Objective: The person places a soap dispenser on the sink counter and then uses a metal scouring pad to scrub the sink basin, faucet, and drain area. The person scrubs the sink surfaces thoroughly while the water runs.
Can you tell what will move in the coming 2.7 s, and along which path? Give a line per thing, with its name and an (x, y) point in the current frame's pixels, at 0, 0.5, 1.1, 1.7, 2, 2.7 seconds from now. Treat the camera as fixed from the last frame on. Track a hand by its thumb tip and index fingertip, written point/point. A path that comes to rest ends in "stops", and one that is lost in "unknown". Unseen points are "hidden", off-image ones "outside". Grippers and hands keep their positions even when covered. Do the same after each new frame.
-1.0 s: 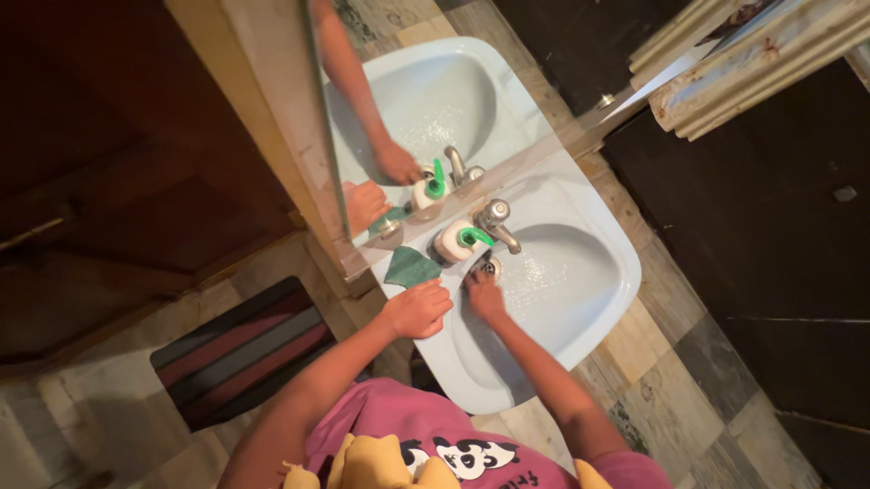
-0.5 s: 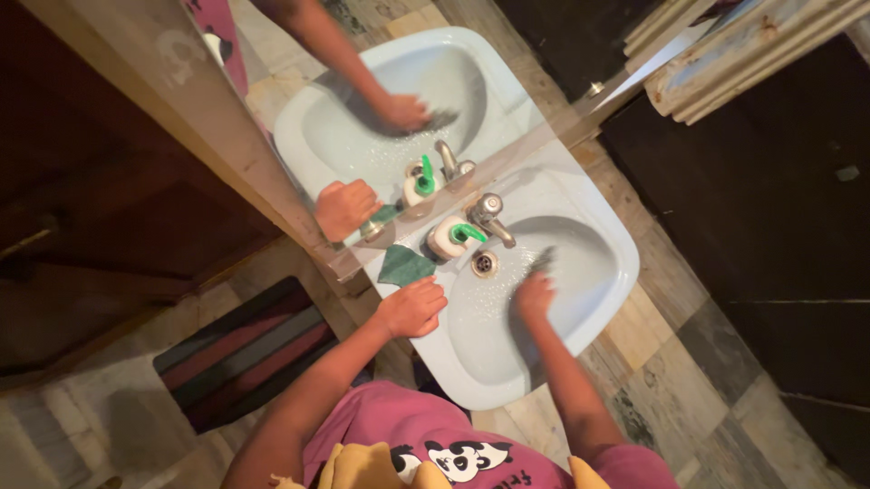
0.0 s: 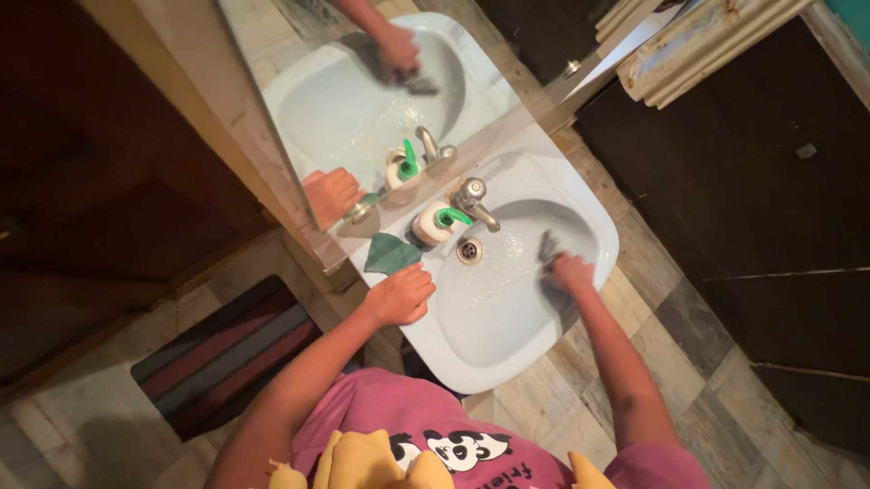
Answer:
metal scouring pad: (549, 249) (449, 326) (546, 239) (527, 246) (524, 246) (563, 249)
right hand: (543, 275)/(556, 263) (465, 355)/(461, 341) (545, 275)/(550, 246) (523, 286)/(528, 259) (517, 286)/(523, 258) (566, 274)/(564, 262)

